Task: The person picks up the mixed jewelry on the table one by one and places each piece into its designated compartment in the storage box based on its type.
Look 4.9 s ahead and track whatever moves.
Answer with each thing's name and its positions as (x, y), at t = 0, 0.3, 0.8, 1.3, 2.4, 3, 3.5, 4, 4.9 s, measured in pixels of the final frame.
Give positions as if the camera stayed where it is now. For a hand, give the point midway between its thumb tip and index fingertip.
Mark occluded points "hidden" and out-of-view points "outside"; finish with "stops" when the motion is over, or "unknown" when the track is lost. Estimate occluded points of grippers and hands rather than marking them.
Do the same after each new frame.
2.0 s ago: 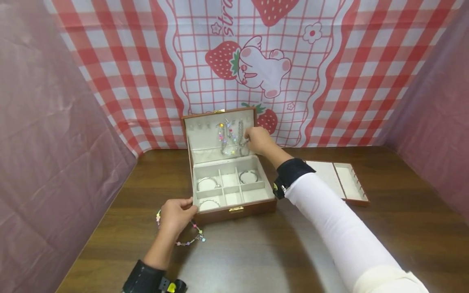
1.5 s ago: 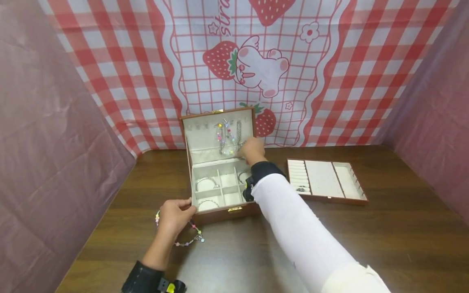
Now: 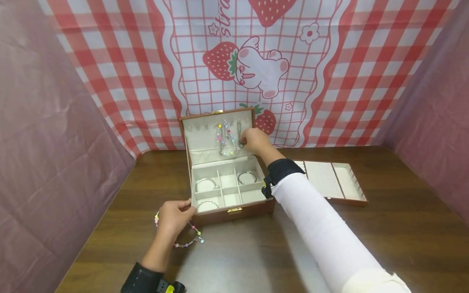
pink and purple beaded necklace: (180, 231) (180, 231) (180, 231) (180, 231) (180, 231) (183, 232) (181, 230) (171, 228) (174, 228)
left hand: (198, 204) (198, 204) (198, 204) (199, 204) (200, 201) (194, 206) (176, 216) (158, 212) (162, 218)
right hand: (248, 143) (248, 148) (249, 145) (254, 148) (251, 147) (249, 173) (231, 212) (190, 239) (189, 240)

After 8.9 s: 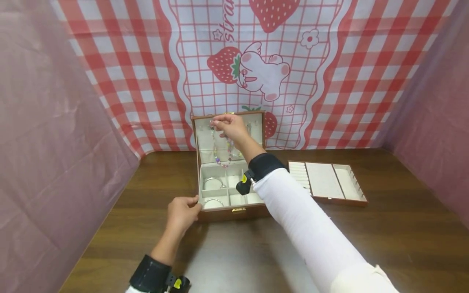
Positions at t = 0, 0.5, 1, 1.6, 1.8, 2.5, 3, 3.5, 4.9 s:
right hand: (218, 121) (222, 123) (224, 125) (225, 129) (227, 134) (239, 149) (229, 168) (227, 164) (226, 142)

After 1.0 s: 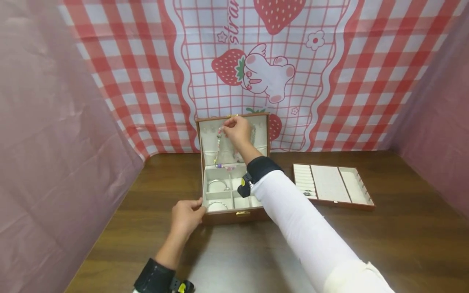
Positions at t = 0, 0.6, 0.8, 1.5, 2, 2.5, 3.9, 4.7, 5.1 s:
pink and purple beaded necklace: (226, 150) (225, 150) (226, 150) (226, 151) (224, 149) (224, 149) (220, 142) stops
right hand: (228, 127) (230, 131) (231, 136) (244, 151) (233, 170) (231, 166) (230, 144) (232, 146) (233, 148)

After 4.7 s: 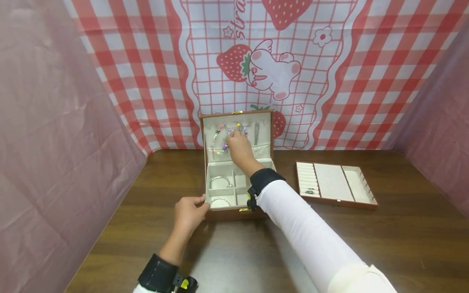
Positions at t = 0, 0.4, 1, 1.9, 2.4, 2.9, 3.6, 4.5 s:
right hand: (236, 143) (237, 145) (236, 148) (234, 151) (233, 153) (238, 158) (232, 157) (239, 151)

